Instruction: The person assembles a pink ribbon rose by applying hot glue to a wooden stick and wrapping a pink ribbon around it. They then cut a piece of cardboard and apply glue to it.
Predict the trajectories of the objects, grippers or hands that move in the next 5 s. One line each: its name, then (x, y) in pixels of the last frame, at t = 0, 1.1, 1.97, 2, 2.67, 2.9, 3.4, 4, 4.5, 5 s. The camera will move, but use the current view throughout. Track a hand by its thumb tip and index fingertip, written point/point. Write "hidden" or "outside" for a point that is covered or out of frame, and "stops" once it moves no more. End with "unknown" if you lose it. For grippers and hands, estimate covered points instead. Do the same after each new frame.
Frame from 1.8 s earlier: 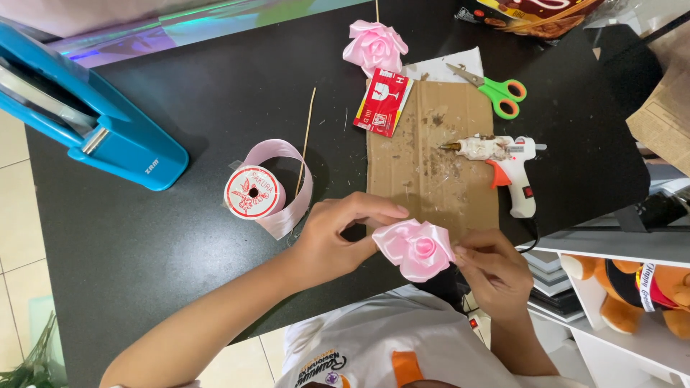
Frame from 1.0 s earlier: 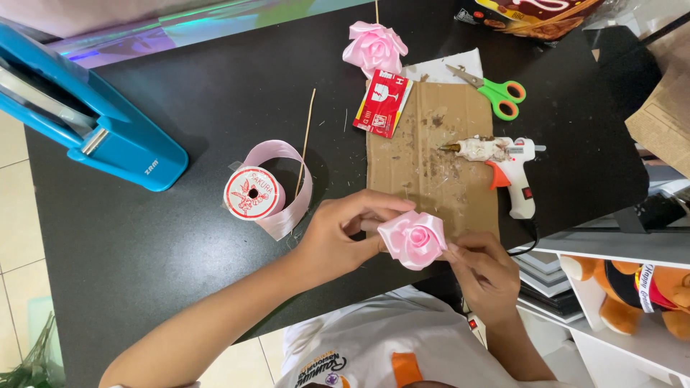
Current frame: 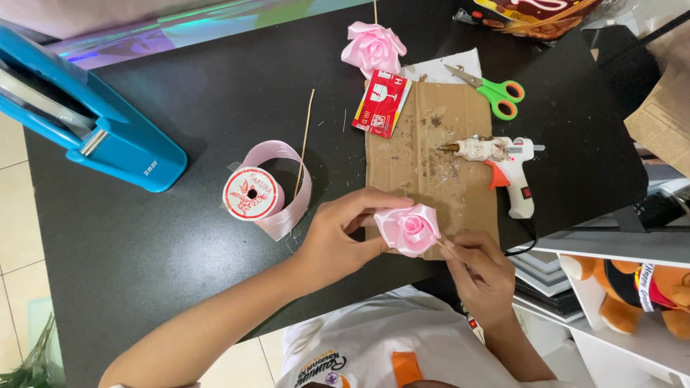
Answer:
pink ribbon rose on a wooden stick: (410, 230) (394, 232) (393, 229) (393, 229) (393, 234) (394, 233) (395, 231) (395, 225) (395, 227) (394, 231)
left hand: (398, 236)/(407, 204) (381, 246)/(416, 196) (392, 251)/(422, 203) (392, 252)/(422, 202) (389, 250)/(422, 208) (389, 241)/(420, 207) (390, 238)/(418, 206) (396, 262)/(418, 192) (401, 259)/(425, 209) (392, 259)/(426, 214)
right hand: (446, 251)/(446, 243) (451, 249)/(458, 254) (453, 247)/(457, 252) (454, 247)/(456, 252) (451, 246)/(457, 255) (450, 245)/(456, 255) (451, 247)/(458, 254) (456, 246)/(458, 247) (455, 244)/(459, 246) (448, 260)/(446, 244)

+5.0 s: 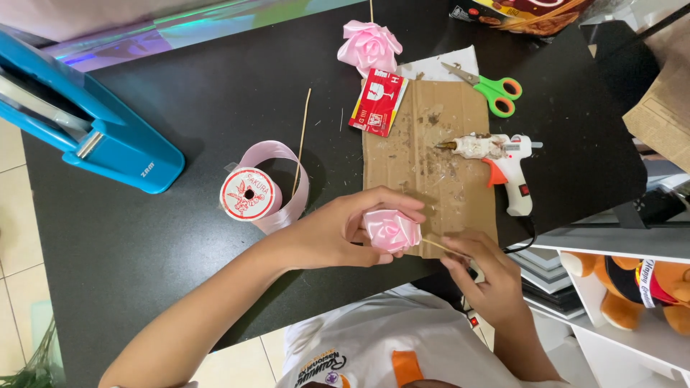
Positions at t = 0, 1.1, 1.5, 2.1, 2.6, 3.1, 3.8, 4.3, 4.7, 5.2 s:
pink ribbon rose on a wooden stick: (392, 231) (406, 234) (401, 243) (409, 225) (414, 219) (407, 230) (398, 243) (407, 270) (395, 234) (374, 216)
left hand: (390, 259)/(423, 213) (383, 257)/(423, 199) (386, 258)/(421, 231) (385, 249)/(419, 197) (383, 248)/(417, 190) (382, 244)/(417, 191) (382, 260)/(421, 226) (368, 260)/(429, 246) (362, 220)/(418, 197) (364, 198)/(389, 187)
right hand: (447, 259)/(445, 243) (458, 253)/(453, 247) (453, 257)/(448, 253) (454, 255)/(447, 254) (456, 254)/(452, 251) (463, 243)/(456, 239) (471, 236)/(457, 234) (468, 184)/(457, 186) (409, 144)/(401, 154) (377, 146)/(382, 156)

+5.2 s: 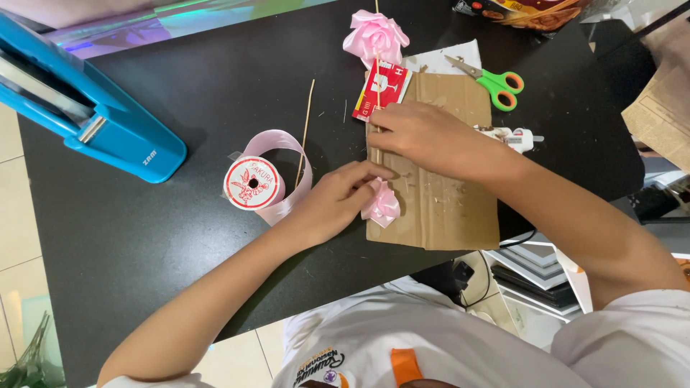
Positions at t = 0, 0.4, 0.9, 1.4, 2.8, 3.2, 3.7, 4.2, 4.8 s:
pink ribbon rose on a wooden stick: (381, 204) (376, 205) (363, 208) (356, 205) stops
red fragile-label cardboard piece: (382, 88) (382, 88) (382, 88) (382, 88) (380, 95) (405, 89) (388, 228) (364, 157) (363, 138)
spool of pink satin ribbon: (263, 181) (263, 181) (263, 181) (263, 181) (278, 163) (293, 169) (295, 169) (343, 126) (328, 174)
left hand: (370, 186)/(395, 176) (366, 179)/(385, 173) (354, 166)/(367, 160) (339, 144)/(339, 151) (283, 187)/(306, 159) (299, 202)/(304, 138) (307, 222)/(308, 142) (340, 147)/(361, 134) (353, 141)/(372, 133)
right hand: (383, 135)/(388, 146) (389, 145)/(382, 146) (462, 115)/(433, 112) (434, 113)/(424, 102) (390, 120)/(393, 92) (440, 85)/(445, 92) (434, 219)/(412, 215) (377, 154)/(379, 149) (387, 143)/(400, 133)

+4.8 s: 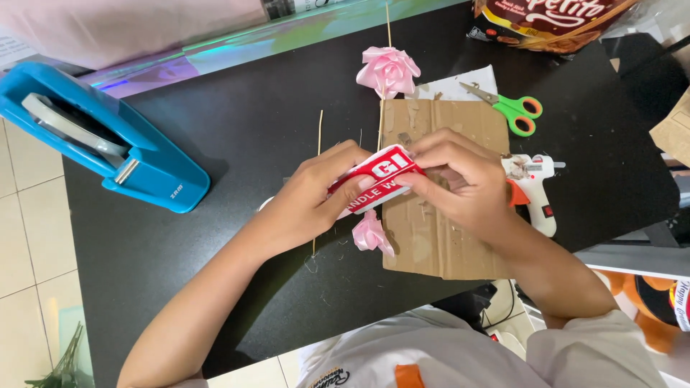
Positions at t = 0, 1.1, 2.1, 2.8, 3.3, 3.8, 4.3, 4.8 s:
red fragile-label cardboard piece: (374, 180) (371, 182) (379, 176) (388, 165) (390, 168) (389, 166) (387, 167) (383, 183)
spool of pink satin ribbon: (341, 213) (333, 209) (295, 239) (300, 238) (300, 238) (300, 237) (300, 237) (300, 244)
left hand: (364, 181)/(383, 172) (352, 176)/(379, 171) (350, 199)/(368, 189) (355, 185)/(380, 167) (353, 179)/(375, 168) (353, 176)/(375, 162) (350, 181)/(372, 165) (362, 198)/(373, 190)
right hand: (398, 182)/(411, 172) (402, 194)/(404, 171) (417, 174)/(422, 161) (427, 157)/(435, 147) (422, 172)/(426, 156) (428, 169)/(426, 157) (428, 169)/(427, 157) (417, 176)/(419, 166)

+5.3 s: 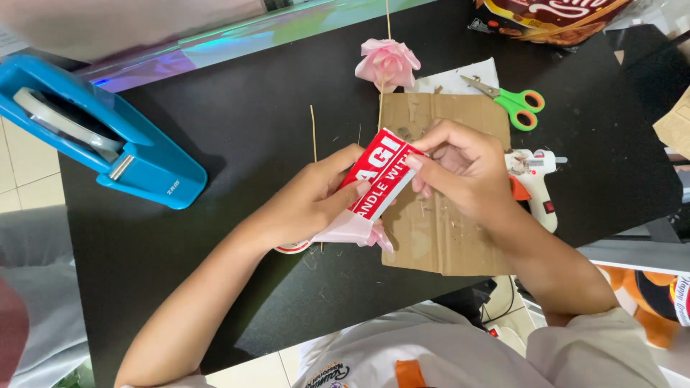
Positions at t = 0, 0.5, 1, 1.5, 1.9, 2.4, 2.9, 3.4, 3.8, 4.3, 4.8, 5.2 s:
red fragile-label cardboard piece: (381, 175) (372, 166) (351, 135) (352, 135) (350, 139) (359, 145) (360, 146) (358, 146) (359, 147) stops
green-handled scissors: (510, 102) (510, 102) (510, 101) (516, 153) (455, 213) (435, 213) (428, 210) (436, 207) (430, 207) (426, 208) (419, 208) (417, 207)
left hand: (364, 188)/(384, 172) (360, 175)/(373, 161) (345, 145)/(353, 134) (344, 149)/(352, 134) (340, 155)/(351, 133) (348, 161)/(358, 143) stops
right hand: (411, 164)/(412, 154) (509, 102)/(502, 84) (523, 119)/(537, 108) (541, 180)/(538, 176) (477, 236)/(482, 230) (463, 245)/(465, 219) (453, 235)/(467, 218) (464, 225)/(476, 221) (458, 228)/(470, 215) (454, 229)/(467, 218) (446, 228)/(455, 214) (443, 226)/(458, 213)

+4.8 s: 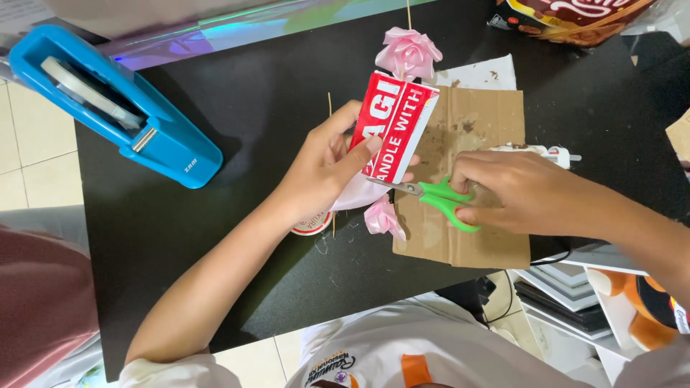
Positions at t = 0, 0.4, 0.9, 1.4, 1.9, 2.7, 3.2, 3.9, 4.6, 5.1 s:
red fragile-label cardboard piece: (392, 128) (391, 128) (397, 132) (401, 135) (399, 133) (405, 137) (405, 137) (406, 138) (408, 142) (339, 85)
green-handled scissors: (434, 196) (433, 194) (427, 197) (423, 198) (424, 197) (422, 202) (420, 202) (421, 207) (422, 206) (509, 104)
spool of pink satin ribbon: (313, 223) (312, 223) (315, 223) (315, 224) (315, 225) (314, 226) (315, 227) (365, 200) (299, 183) (299, 183)
left hand: (382, 142)/(391, 125) (379, 139)/(389, 124) (385, 144)/(395, 130) (390, 148)/(401, 133) (388, 146)/(400, 131) (392, 152)/(404, 137) (391, 151)/(405, 134) (393, 152)/(406, 134) (394, 154)/(403, 140) (335, 102)/(341, 81)
right hand: (462, 216)/(472, 202) (458, 214)/(474, 201) (456, 217)/(464, 202) (449, 219)/(461, 204) (452, 219)/(462, 206) (445, 222)/(447, 219) (448, 217)/(447, 217) (444, 221)/(448, 229) (447, 216)/(452, 220) (534, 128)/(542, 114)

